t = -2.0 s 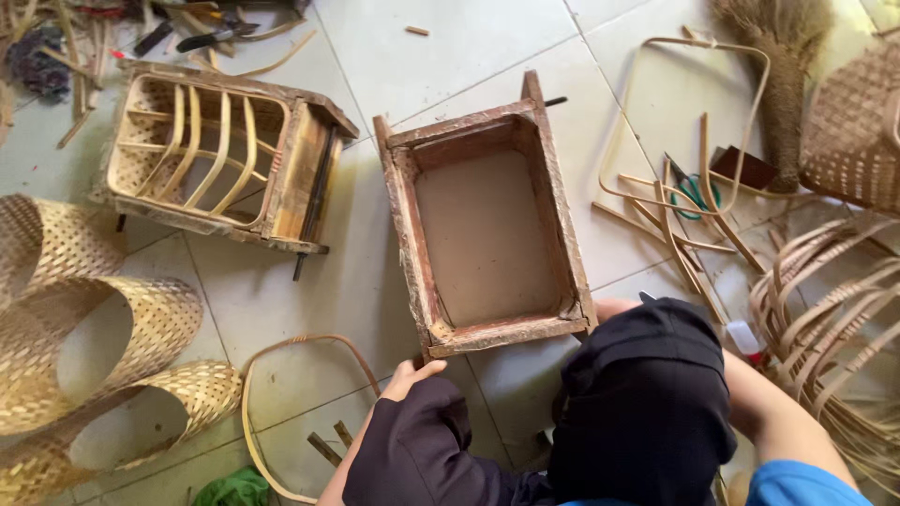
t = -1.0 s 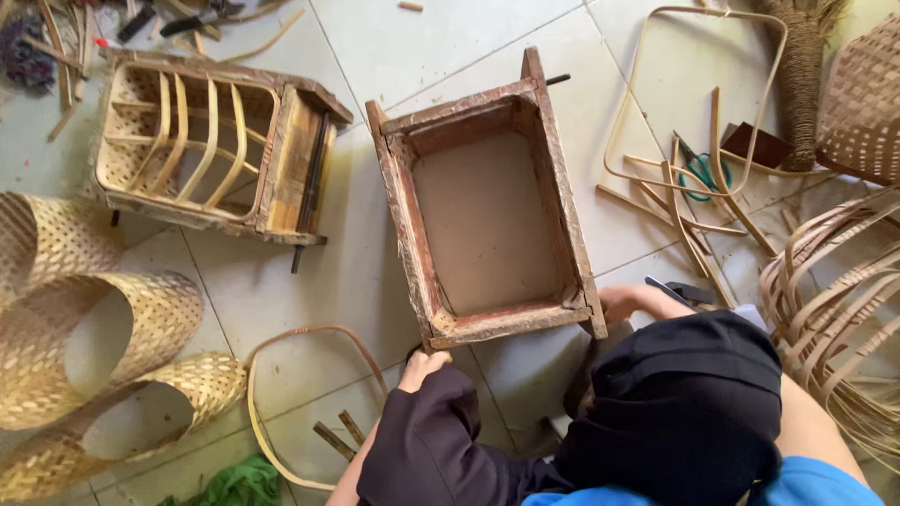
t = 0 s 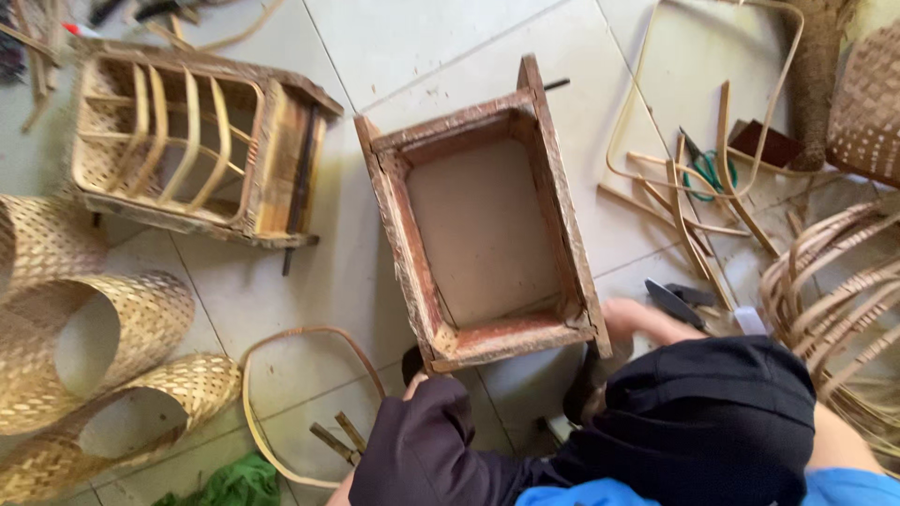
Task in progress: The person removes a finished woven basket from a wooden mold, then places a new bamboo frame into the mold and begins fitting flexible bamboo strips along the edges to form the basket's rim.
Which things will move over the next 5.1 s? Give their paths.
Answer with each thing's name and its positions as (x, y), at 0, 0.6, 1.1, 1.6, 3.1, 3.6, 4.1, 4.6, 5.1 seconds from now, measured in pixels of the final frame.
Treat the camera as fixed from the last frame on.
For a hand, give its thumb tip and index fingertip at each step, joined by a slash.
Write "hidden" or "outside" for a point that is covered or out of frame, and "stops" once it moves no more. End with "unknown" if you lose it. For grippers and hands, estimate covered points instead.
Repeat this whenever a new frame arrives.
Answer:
empty reddish wooden box mold: (481, 232) (487, 230) (491, 233) (479, 233) (493, 247) (487, 249) (491, 250) (495, 248) (498, 248)
left hand: (416, 422)/(415, 414) (453, 383)/(448, 374) (457, 387)/(454, 376) (364, 212)/(362, 215) (386, 139)/(394, 149) stops
right hand: (591, 333)/(582, 322) (611, 349)/(598, 346) (618, 362)/(617, 353) (635, 216)/(643, 209) (532, 107)/(538, 106) (525, 112)/(526, 112) (521, 111)/(526, 110) (523, 100)/(525, 98) (534, 97)/(534, 88)

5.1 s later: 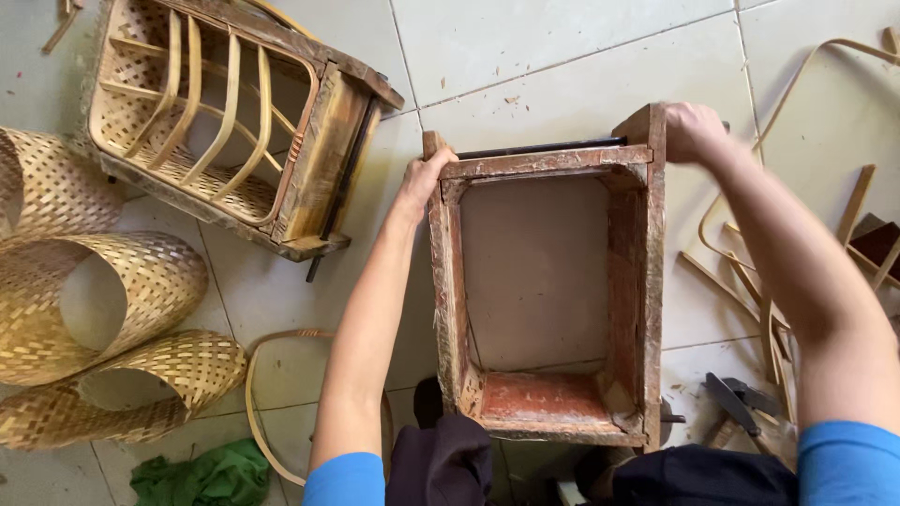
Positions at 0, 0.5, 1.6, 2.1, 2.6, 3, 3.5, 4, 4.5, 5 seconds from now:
empty reddish wooden box mold: (546, 291) (543, 291) (526, 297) (498, 293) (488, 294) (493, 288) (548, 270) (602, 235) (581, 220) (570, 241)
wooden mold with woven basket and ribs: (232, 119) (232, 119) (232, 119) (232, 119) (232, 119) (232, 119) (235, 108) (278, 124) (264, 136) (264, 136)
dark metal socket wrench: hidden (721, 131) (654, 145) (616, 153) (606, 155) (634, 149) (671, 301) hidden hidden hidden
left hand: (455, 153)/(457, 167) (451, 142)/(452, 150) (441, 159)/(442, 166) (410, 167)/(416, 171) (397, 167)/(402, 170) (405, 153)/(409, 155) (315, 192)/(278, 154) (300, 177)/(283, 137) (495, 259)/(488, 261) (496, 356)/(495, 337)
right hand: (634, 137)/(635, 125) (620, 134)/(619, 108) (640, 151)/(653, 151) (628, 161)/(637, 162) (621, 147)/(629, 150) (650, 149)/(658, 149) (656, 308)/(668, 284) (680, 333)/(704, 305) (695, 239)/(714, 208) (620, 249)/(588, 217)

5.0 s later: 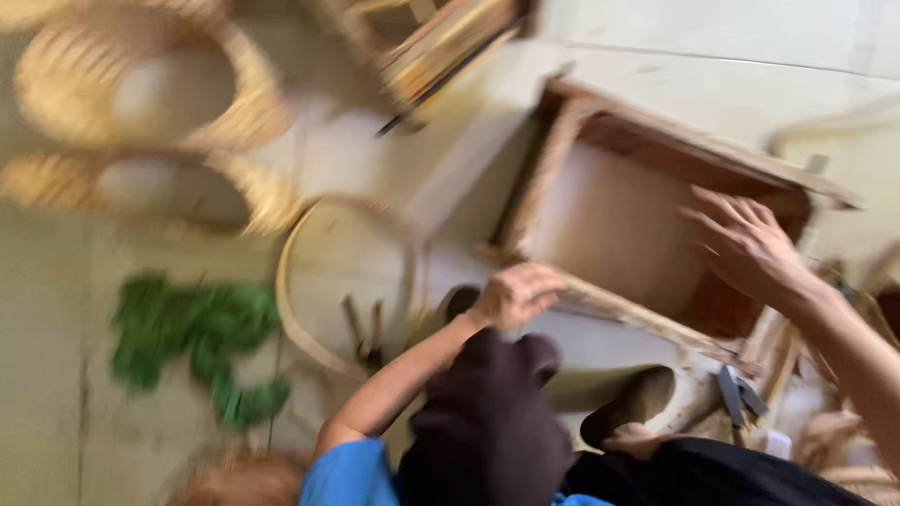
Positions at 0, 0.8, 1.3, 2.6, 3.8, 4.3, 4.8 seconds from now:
empty reddish wooden box mold: (661, 225) (527, 199) (527, 199) (527, 199) (527, 199) (642, 227) (623, 260)
reddish bamboo rim hoop: hidden hidden outside (705, 217) (654, 227) (649, 227) (620, 256)
reddish bamboo rim hoop: hidden hidden outside (349, 308) stops
left hand: (551, 300)/(557, 284) (245, 486)/(236, 494) outside (547, 256)/(544, 245) (524, 297)/(525, 272) (523, 297)/(521, 272) (494, 336)/(493, 316)
right hand: (696, 249)/(683, 211) (571, 237)/(566, 205) (572, 244)/(564, 216) (803, 308)/(822, 287) (722, 332)/(774, 299) (685, 367)/(705, 337) (675, 384)/(673, 359)

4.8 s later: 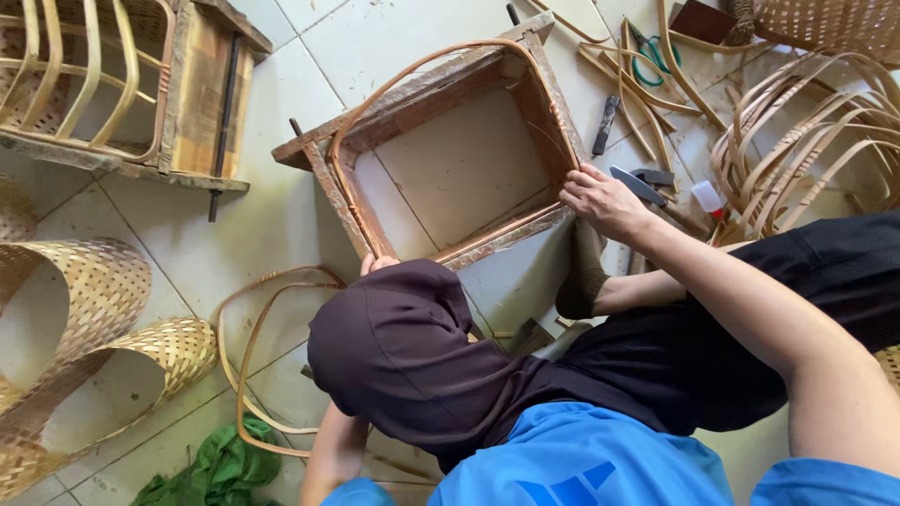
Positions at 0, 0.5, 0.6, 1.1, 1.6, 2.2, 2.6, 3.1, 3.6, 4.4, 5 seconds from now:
reddish bamboo rim hoop: (453, 152) (453, 150) (453, 147) (449, 152) (447, 155) (460, 165) (463, 166) (454, 173) (452, 170) (458, 160) (455, 170)
left hand: (416, 290)/(403, 276) (412, 287)/(407, 270) (415, 286)/(407, 270) (416, 282)/(405, 273) (420, 281)/(407, 277) (345, 165)/(322, 172) (354, 157)/(341, 150) (446, 118)/(433, 105) (445, 111)/(430, 95) (437, 248)/(425, 238) (354, 255)/(350, 229)
right hand: (578, 208)/(562, 191) (576, 191)/(582, 188) (577, 191)/(586, 185) (549, 125)/(567, 69) (457, 63)/(442, 45) (452, 98)/(434, 96) (450, 105)/(437, 100) (543, 75)/(520, 22) (542, 74)/(518, 24) (650, 216)/(623, 199) (573, 160)/(555, 142)

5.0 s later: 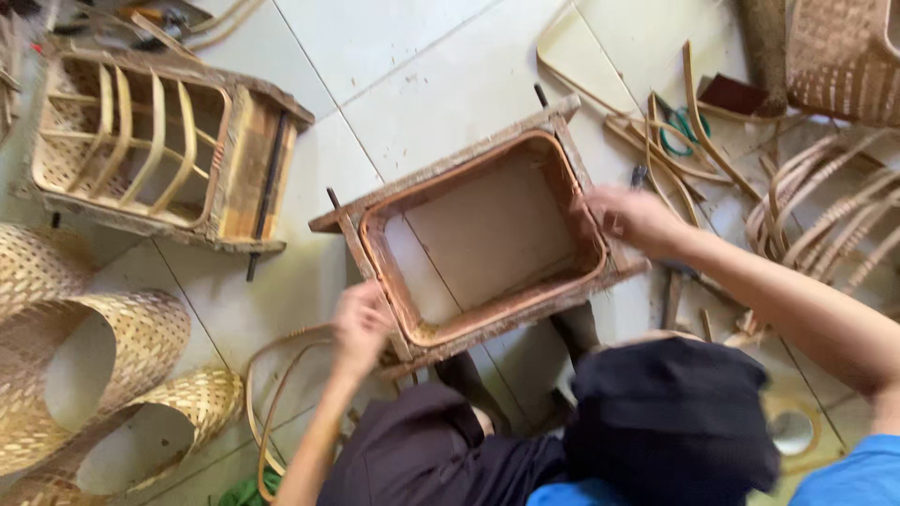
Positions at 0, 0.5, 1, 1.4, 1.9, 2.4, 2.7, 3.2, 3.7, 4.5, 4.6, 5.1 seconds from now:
empty reddish wooden box mold: (478, 236) (484, 243) (476, 207) (466, 196) (468, 208) (476, 187) (460, 195) stops
reddish bamboo rim hoop: (330, 422) (330, 422) (330, 422) (330, 422) (330, 422) (330, 422) (330, 422) (312, 402) (460, 179) (475, 166) (475, 168) (465, 173)
left hand: (381, 319)/(378, 293) (374, 274)/(373, 255) (338, 275)/(331, 258) (354, 271)/(341, 251) (362, 274)/(367, 264) (374, 258)/(370, 252) (376, 376)/(375, 374) (396, 424)/(389, 417) (470, 308)/(475, 294) (418, 287)/(409, 268) (423, 294)/(410, 278) (437, 322)/(415, 300)
right hand: (602, 230)/(584, 211) (568, 192)/(569, 168) (619, 168)/(617, 153) (589, 180)/(584, 161) (581, 191)/(575, 187) (591, 172)/(586, 168) (610, 145)/(603, 145) (595, 127)/(586, 128) (527, 47)/(519, 54) (518, 267)/(501, 257) stops

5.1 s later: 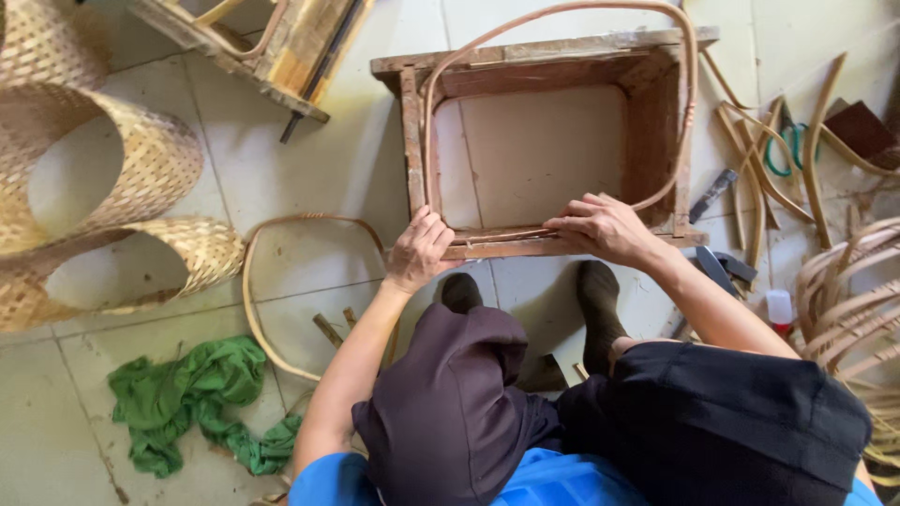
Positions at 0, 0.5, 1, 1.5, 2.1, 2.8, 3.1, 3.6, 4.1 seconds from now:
empty reddish wooden box mold: (546, 145) (546, 145) (546, 145) (540, 152) (538, 180) (537, 188) stops
reddish bamboo rim hoop: (555, 119) (548, 136) (543, 138) (552, 139) (543, 171) (541, 183) (542, 185) (547, 192) (539, 193)
left hand: (461, 263)/(448, 234) (456, 267)/(447, 237) (461, 266)/(447, 238) (469, 257)/(456, 230) (463, 276)/(451, 261) (444, 256)/(443, 254) (421, 150)/(403, 146) (426, 151)/(400, 150) (515, 136)/(518, 129)
right hand: (567, 232)/(552, 220) (651, 218)/(684, 162) (651, 227)/(650, 194) (651, 246)/(649, 224) (630, 284)/(640, 254) (541, 88)/(527, 75) (543, 101)/(526, 93) (542, 142)/(533, 134) (550, 144)/(546, 129)

